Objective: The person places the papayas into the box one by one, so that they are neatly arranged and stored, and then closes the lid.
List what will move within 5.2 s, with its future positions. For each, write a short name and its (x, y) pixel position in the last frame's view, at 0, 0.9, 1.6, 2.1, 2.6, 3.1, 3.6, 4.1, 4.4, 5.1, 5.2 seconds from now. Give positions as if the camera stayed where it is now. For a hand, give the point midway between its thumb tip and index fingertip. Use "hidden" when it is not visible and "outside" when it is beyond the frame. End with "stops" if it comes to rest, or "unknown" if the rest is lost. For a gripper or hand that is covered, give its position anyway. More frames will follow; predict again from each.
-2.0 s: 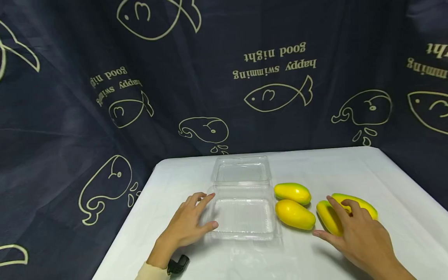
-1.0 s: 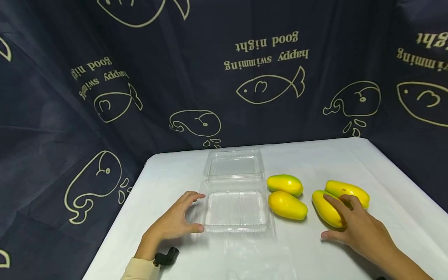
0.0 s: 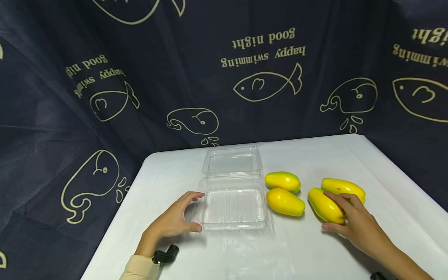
yellow-green papaya: (326, 206) (321, 208) (316, 194) (288, 181) (260, 178) (238, 181) (224, 183) (220, 195) (218, 206) (215, 211) (215, 212)
right hand: (324, 211) (319, 211) (316, 200) (290, 187) (262, 183) (240, 184) (225, 185) (221, 198) (220, 208) (217, 210) (216, 211)

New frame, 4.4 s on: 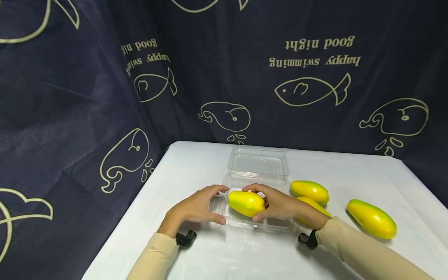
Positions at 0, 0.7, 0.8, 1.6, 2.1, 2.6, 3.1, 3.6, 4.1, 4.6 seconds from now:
right hand: (248, 207) (244, 208) (244, 208) (248, 203) (256, 194) (268, 198) (293, 194) (330, 185) (359, 190) (368, 196)

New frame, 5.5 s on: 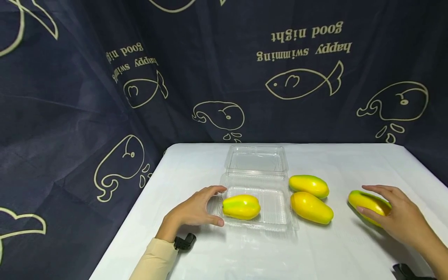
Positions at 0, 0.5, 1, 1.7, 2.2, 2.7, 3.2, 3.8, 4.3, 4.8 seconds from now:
yellow-green papaya: (372, 208) (372, 208) (372, 208) (375, 210) (376, 210) (372, 201) (357, 187) (332, 178) (310, 172) (289, 172)
right hand: (362, 198) (363, 201) (365, 202) (367, 204) (368, 206) (365, 199) (351, 187) (327, 180) (307, 174) (286, 173)

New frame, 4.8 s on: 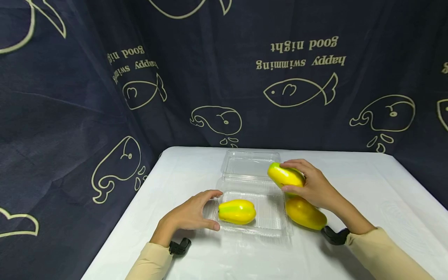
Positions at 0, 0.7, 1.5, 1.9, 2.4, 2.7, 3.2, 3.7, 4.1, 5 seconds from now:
yellow-green papaya: (286, 177) (261, 186) (250, 186) (243, 185) (238, 191) (237, 191) (235, 190) (236, 195) (237, 194) (240, 194)
right hand: (283, 178) (257, 190) (245, 189) (238, 188) (232, 192) (232, 193) (229, 193) (232, 196) (234, 195) (243, 189)

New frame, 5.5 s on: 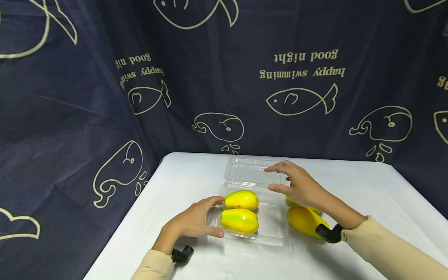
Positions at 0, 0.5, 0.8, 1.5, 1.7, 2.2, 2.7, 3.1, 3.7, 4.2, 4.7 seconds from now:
golden yellow papaya: (307, 221) (307, 221) (307, 221) (307, 221) (307, 221) (315, 216) (316, 217) (317, 217) (317, 217) (318, 218) (325, 221)
right hand: (268, 181) (293, 185) (302, 191) (306, 212) (306, 217) (306, 223) (307, 225) (310, 225) (310, 225) (310, 223) (314, 224)

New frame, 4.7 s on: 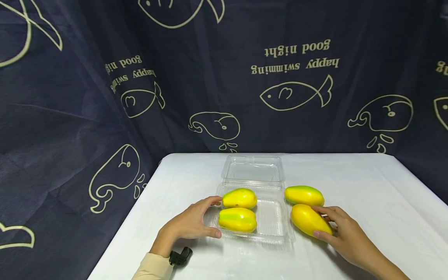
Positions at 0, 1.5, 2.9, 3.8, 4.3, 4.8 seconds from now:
golden yellow papaya: (311, 221) (296, 199) (265, 192) (266, 193) stops
right hand: (312, 221) (300, 199) (267, 192) (270, 195) (271, 197) (272, 198)

